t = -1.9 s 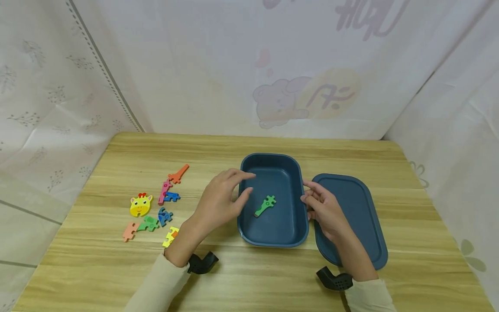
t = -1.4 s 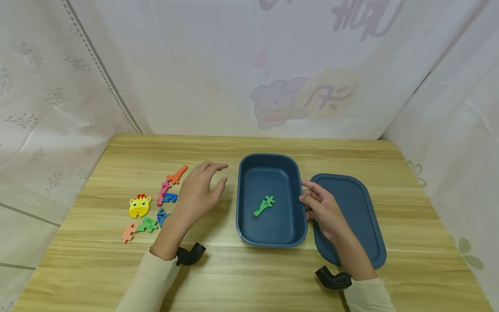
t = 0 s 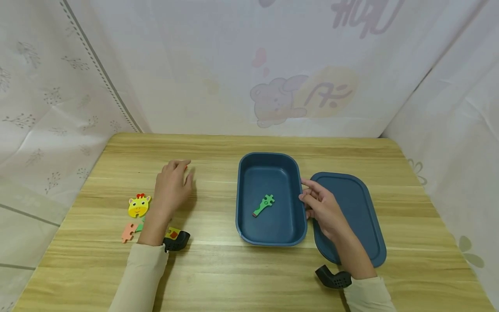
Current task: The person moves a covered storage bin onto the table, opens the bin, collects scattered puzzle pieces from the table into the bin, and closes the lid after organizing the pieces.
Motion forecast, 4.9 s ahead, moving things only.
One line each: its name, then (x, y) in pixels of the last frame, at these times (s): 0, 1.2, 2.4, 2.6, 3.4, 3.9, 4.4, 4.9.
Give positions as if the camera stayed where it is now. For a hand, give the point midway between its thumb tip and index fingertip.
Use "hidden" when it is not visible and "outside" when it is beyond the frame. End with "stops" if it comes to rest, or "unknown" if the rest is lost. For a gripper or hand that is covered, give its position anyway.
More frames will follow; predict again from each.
left hand: (198, 168) (187, 175) (186, 176) (185, 174) (184, 170) (188, 167) (191, 163) (195, 162)

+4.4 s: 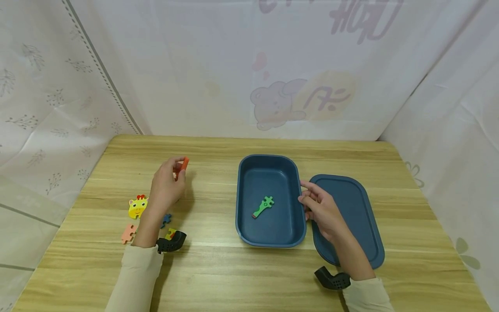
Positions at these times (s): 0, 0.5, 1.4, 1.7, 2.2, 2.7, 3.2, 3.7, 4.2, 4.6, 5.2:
long orange puzzle piece: (183, 167) (187, 167) (199, 169) (202, 168) (207, 168) (213, 169) (218, 170) (225, 172) (234, 176) (239, 179) (248, 185)
left hand: (192, 165) (195, 164) (207, 164) (210, 164) (215, 165) (220, 165) (226, 163) (233, 167) (244, 171) (249, 174) (259, 182)

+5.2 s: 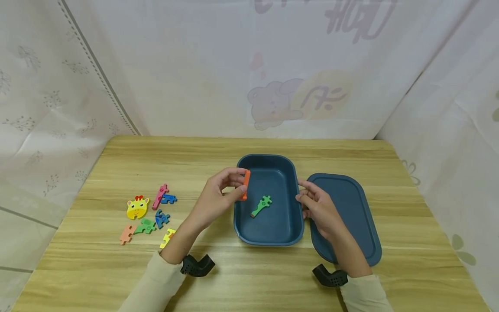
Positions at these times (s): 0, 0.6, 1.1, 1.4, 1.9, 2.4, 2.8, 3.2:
long orange puzzle piece: (246, 185) (249, 185) (252, 189) (253, 191) (254, 195) stops
left hand: (256, 181) (261, 186) (265, 191) (265, 193) (262, 190) (264, 192) (260, 190) (243, 198)

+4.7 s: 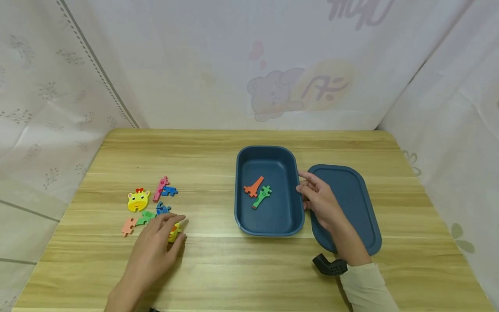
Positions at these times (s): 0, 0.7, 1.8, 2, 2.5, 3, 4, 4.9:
yellow puzzle piece with orange spots: (174, 232) (171, 232) (174, 225) (175, 221) (179, 211) (184, 197) (209, 174) (228, 169)
left hand: (193, 228) (186, 230) (189, 224) (190, 220) (194, 211) (198, 198) (223, 176) (238, 171)

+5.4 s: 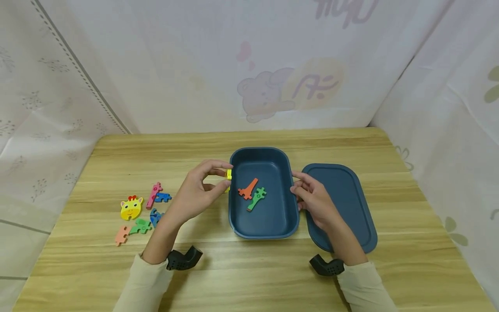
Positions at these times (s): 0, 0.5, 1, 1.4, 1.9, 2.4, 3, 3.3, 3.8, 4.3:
yellow puzzle piece with orange spots: (229, 177) (234, 180) (241, 182) (243, 184) (245, 186) (252, 191) stops
left hand: (240, 176) (246, 177) (253, 181) (257, 185) (260, 189) (260, 189) (252, 185) (247, 185) (226, 182) (196, 183)

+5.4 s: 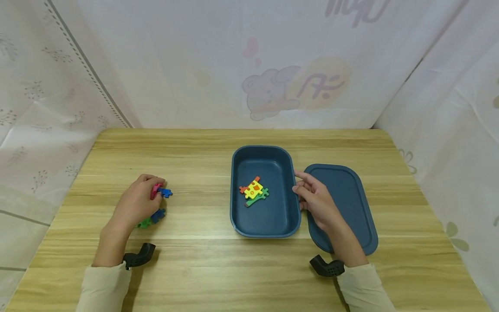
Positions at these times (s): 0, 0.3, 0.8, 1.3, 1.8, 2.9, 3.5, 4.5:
long pink puzzle piece: (155, 191) (156, 190) (156, 189) (156, 188) (156, 183) (186, 169) (197, 173) (211, 178)
left hand: (170, 189) (167, 192) (167, 190) (167, 190) (169, 184) (198, 170) (209, 172) (223, 173)

